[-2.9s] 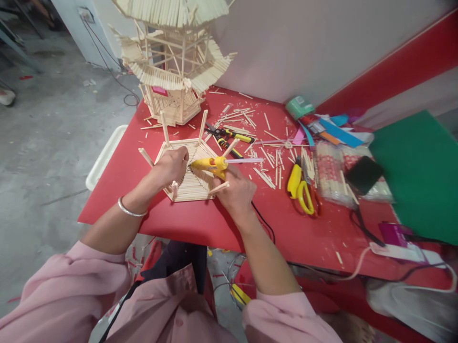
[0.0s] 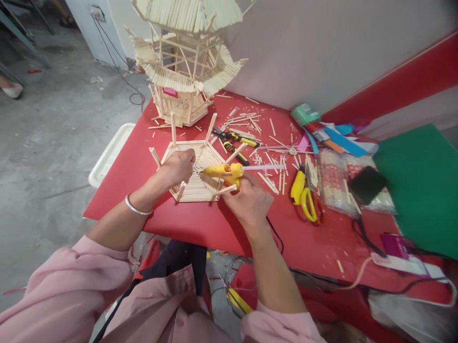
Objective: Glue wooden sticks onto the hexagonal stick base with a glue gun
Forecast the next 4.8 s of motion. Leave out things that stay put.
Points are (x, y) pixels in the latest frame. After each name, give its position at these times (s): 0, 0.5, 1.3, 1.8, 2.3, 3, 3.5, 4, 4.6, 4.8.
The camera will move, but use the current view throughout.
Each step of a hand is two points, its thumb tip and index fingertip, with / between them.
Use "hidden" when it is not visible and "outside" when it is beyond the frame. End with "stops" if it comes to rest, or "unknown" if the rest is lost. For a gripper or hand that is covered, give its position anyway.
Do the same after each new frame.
yellow hot glue gun: (230, 171) (224, 170) (226, 169) (225, 168) (224, 167) (223, 168) (225, 167) (223, 166) (219, 166) (219, 167)
right hand: (223, 182)/(235, 180) (223, 178)/(229, 171) (226, 177)/(231, 170) (227, 177)/(231, 170) (227, 178)/(230, 169) (226, 178)/(230, 169) (227, 177)/(232, 169) (226, 176)/(230, 167) (223, 177)/(224, 167) (223, 177)/(224, 166)

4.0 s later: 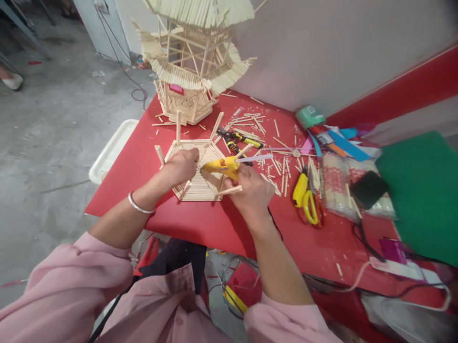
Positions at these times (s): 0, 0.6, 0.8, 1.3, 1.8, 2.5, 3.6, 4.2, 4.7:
right hand: (230, 176)/(234, 167) (227, 177)/(228, 167) stops

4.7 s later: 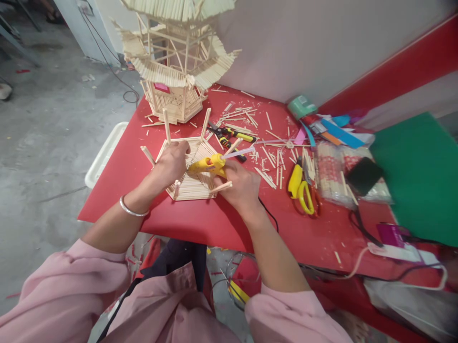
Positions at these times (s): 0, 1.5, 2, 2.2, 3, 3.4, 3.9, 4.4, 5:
yellow hot glue gun: (213, 164) (214, 165) (224, 163) (224, 162) (220, 164) (216, 163) (212, 161) (211, 160) (217, 160)
right hand: (218, 174)/(218, 163) (219, 174)/(217, 163) (222, 174)/(227, 162) (220, 173)/(228, 162) (224, 174)/(225, 164) (222, 174)/(221, 163) (220, 173)/(217, 160) (219, 172)/(217, 161) (223, 171)/(221, 161)

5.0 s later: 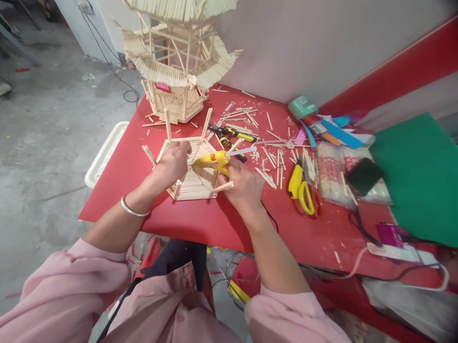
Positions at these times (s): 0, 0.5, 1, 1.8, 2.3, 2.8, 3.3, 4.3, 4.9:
right hand: (224, 171)/(222, 161) (223, 172)/(220, 161) (225, 173)/(223, 165) (224, 171)/(224, 162) (225, 171)/(224, 163) (221, 172)/(225, 160) (221, 172)/(226, 161) (230, 174)/(231, 165) (230, 173)/(232, 165)

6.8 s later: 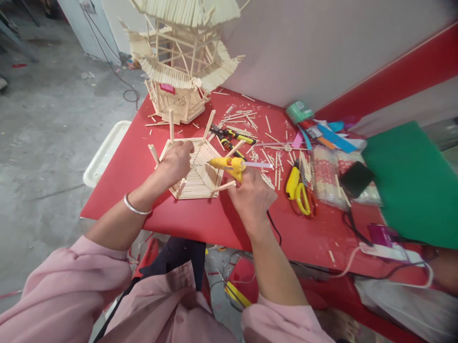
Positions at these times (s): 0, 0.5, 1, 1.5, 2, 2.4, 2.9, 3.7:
yellow hot glue gun: (233, 167) (278, 176) (287, 219) (289, 223) stops
hexagonal stick base with upright posts: (193, 168) (193, 168) (193, 168) (193, 168) (193, 168) (193, 168) (193, 168) (205, 176)
left hand: (183, 157)/(192, 155) (189, 140)/(196, 138) (187, 136)/(193, 133) (174, 146)/(204, 133) (148, 182)/(142, 166) (152, 182)/(153, 165) (149, 153)/(156, 139) (165, 127)/(175, 150)
right hand: (233, 176)/(240, 172) (258, 186)/(266, 189) (292, 226)/(279, 230) (315, 242)/(311, 230) (220, 223)/(214, 212) (220, 218)/(217, 204) (220, 208)/(216, 193) (234, 207)/(228, 196)

